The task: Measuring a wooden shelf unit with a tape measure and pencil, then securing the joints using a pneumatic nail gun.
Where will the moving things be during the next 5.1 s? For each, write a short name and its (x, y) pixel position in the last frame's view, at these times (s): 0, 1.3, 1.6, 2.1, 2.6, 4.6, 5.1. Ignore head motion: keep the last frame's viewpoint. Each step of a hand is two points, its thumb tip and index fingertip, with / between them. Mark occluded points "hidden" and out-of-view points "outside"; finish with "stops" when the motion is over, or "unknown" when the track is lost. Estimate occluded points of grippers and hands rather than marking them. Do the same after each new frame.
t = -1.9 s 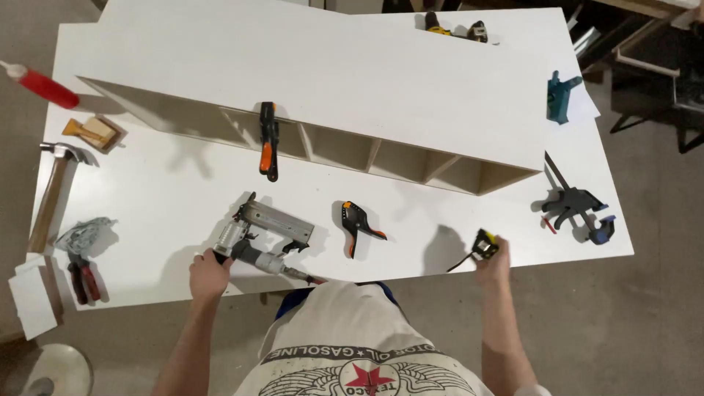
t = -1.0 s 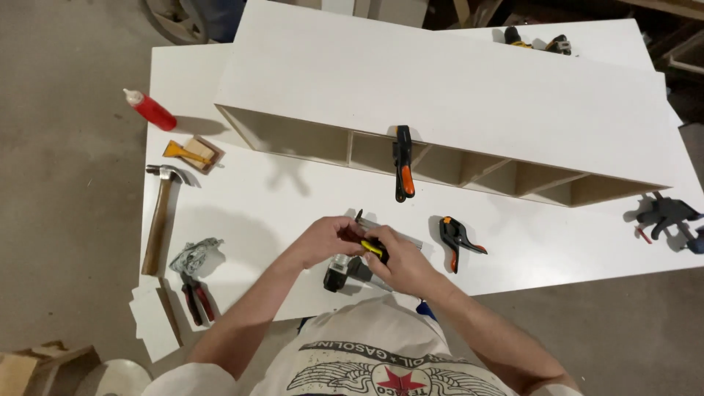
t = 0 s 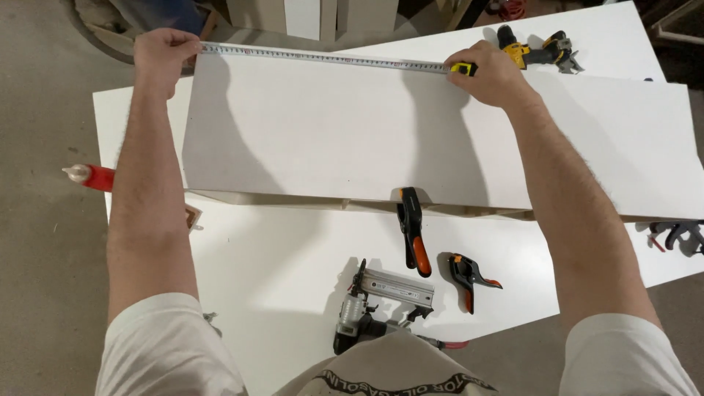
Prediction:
yellow and black tape measure: (464, 68) (465, 67) (464, 67) (463, 107) (465, 123) hidden hidden
left hand: (199, 45)/(199, 43) (203, 44)/(204, 40) (203, 42)/(203, 39) (179, 80)/(182, 82) (193, 100)/(195, 100) unknown
right hand: (451, 74)/(447, 68) (454, 70)/(449, 67) (453, 70)/(448, 68) (451, 109)/(445, 107) (453, 123)/(449, 120) unknown

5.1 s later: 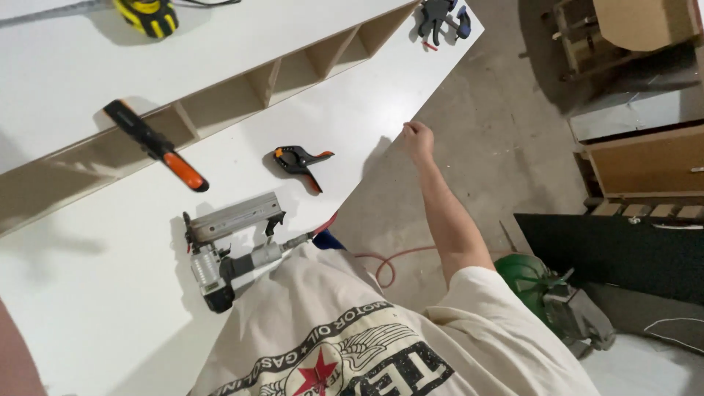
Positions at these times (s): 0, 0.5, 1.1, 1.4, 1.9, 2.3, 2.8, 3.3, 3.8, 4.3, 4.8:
yellow and black tape measure: hidden (85, 59) (125, 33) (106, 31) (96, 34) (97, 36) (99, 34) (102, 34) (93, 35) (124, 15) outside
red pencil: hidden (425, 65) (199, 80) outside outside outside outside outside (1, 22) outside outside
right hand: (405, 129)/(403, 126) (426, 65)/(429, 63) (205, 80)/(208, 79) outside outside outside outside outside (67, 53)/(71, 11) (119, 23)/outside outside

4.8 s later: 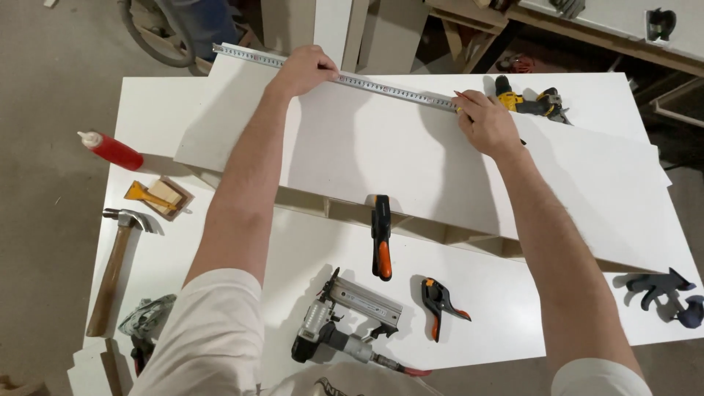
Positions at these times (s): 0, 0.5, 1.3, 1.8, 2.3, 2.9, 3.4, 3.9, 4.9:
yellow and black tape measure: (468, 111) (485, 112) (488, 116) (487, 115) (486, 118) (487, 160) (487, 161) stops
red pencil: (462, 96) (481, 97) (484, 100) (483, 99) (483, 99) (482, 143) stops
left hand: (338, 75)/(339, 76) (342, 74)/(339, 73) (339, 79)/(337, 69) (337, 73)/(337, 71) (335, 67)/(333, 69) (328, 110)/(327, 117) (329, 114)/(329, 117) (385, 130)/(384, 132) (421, 138)/(427, 141)
right hand: (463, 110)/(454, 98) (480, 111)/(473, 100) (482, 115)/(477, 104) (481, 115)/(477, 104) (480, 116)/(474, 105) (481, 159)/(473, 145) (481, 161)/(475, 147) (480, 160)/(475, 148) (471, 163)/(475, 147)

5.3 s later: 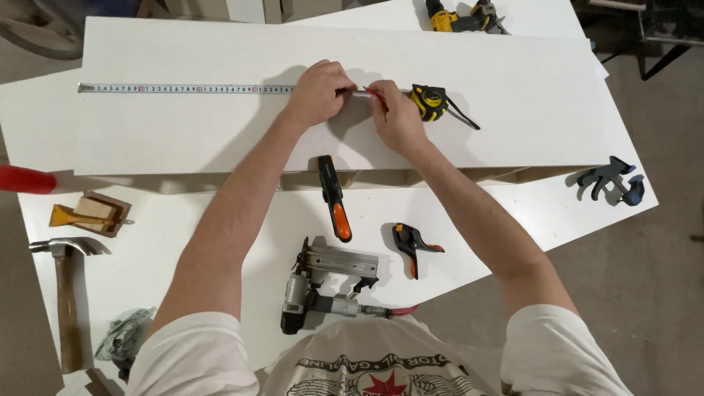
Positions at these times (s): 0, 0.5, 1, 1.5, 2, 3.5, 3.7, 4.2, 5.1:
yellow and black tape measure: (429, 102) (427, 100) (426, 99) (426, 99) (411, 99) (427, 43) (424, 44) (571, 48) (598, 44)
red pencil: (375, 93) (371, 96) (370, 94) (369, 94) (417, 74) (424, 25) (423, 26) (564, 29) (585, 29)
left hand: (346, 90)/(356, 90) (346, 89)/(354, 89) (346, 87)/(353, 89) (346, 86)/(353, 90) (352, 87)/(360, 87) (295, 29)/(300, 39) (293, 31)/(298, 41) (331, 38)/(331, 44) (397, 38)/(395, 40)
right hand: (373, 98)/(373, 87) (367, 96)/(370, 93) (367, 96)/(369, 91) (367, 96)/(369, 91) (417, 87)/(403, 78) (424, 43)/(415, 39) (425, 45)/(417, 41) (556, 47)/(553, 42) (580, 43)/(576, 41)

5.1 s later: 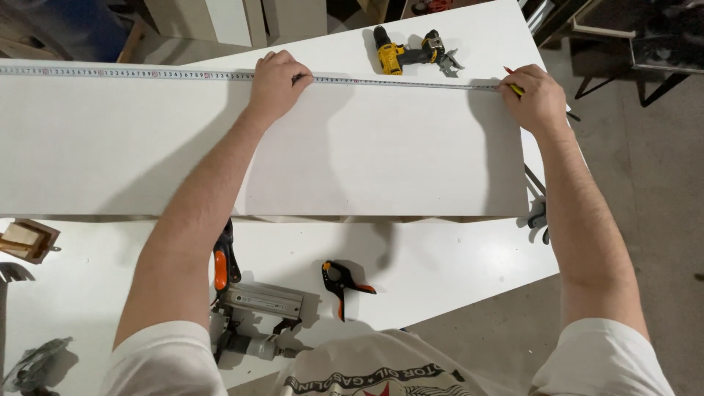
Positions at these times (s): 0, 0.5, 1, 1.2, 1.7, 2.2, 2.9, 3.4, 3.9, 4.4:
yellow and black tape measure: (517, 89) (518, 91) (518, 92) (518, 93) (517, 93) (519, 92) (509, 142) (524, 155) (521, 159) (520, 152)
red pencil: (510, 72) (513, 73) (513, 74) (513, 73) (512, 73) (511, 73) (500, 121) (517, 136) (515, 137) (514, 129)
left hand: (312, 77)/(312, 79) (316, 78)/(316, 82) (316, 79)/(316, 82) (318, 79)/(318, 84) (344, 81)/(340, 84) (342, 81)/(337, 83) (326, 125)/(322, 128) (344, 133)/(340, 134) stops
right hand: (506, 86)/(504, 83) (508, 86)/(506, 81) (509, 87)/(506, 84) (509, 87)/(505, 84) (507, 87)/(505, 84) (508, 86)/(506, 82) (499, 132)/(496, 131) (512, 145)/(511, 141) (508, 151)/(507, 143) (508, 149)/(508, 138)

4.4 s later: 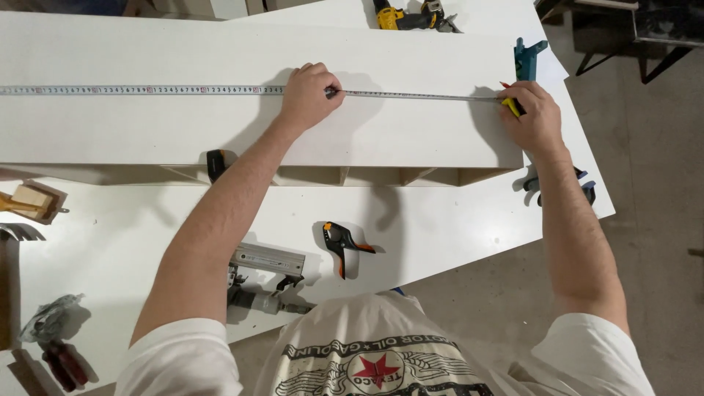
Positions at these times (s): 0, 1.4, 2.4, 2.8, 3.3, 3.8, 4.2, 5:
yellow and black tape measure: (513, 107) (515, 110) (516, 110) (518, 109) (526, 95) (457, 225) (402, 307) (397, 285)
red pencil: (507, 86) (360, 99) (360, 98) (435, 81) (521, 69) (450, 193) (396, 284) (439, 263)
left hand: (341, 91)/(337, 94) (343, 91)/(340, 93) (344, 91)/(340, 92) (343, 89)/(338, 91) (334, 74)/(327, 72) (334, 201)/(334, 199) (330, 267)/(329, 274) (397, 252)/(404, 266)
right hand: (502, 107)/(501, 95) (362, 101)/(360, 96) (361, 100)/(361, 96) (442, 93)/(428, 83) (513, 91)/(510, 75) (450, 223)/(441, 200) (395, 304)/(391, 291) (437, 275)/(433, 260)

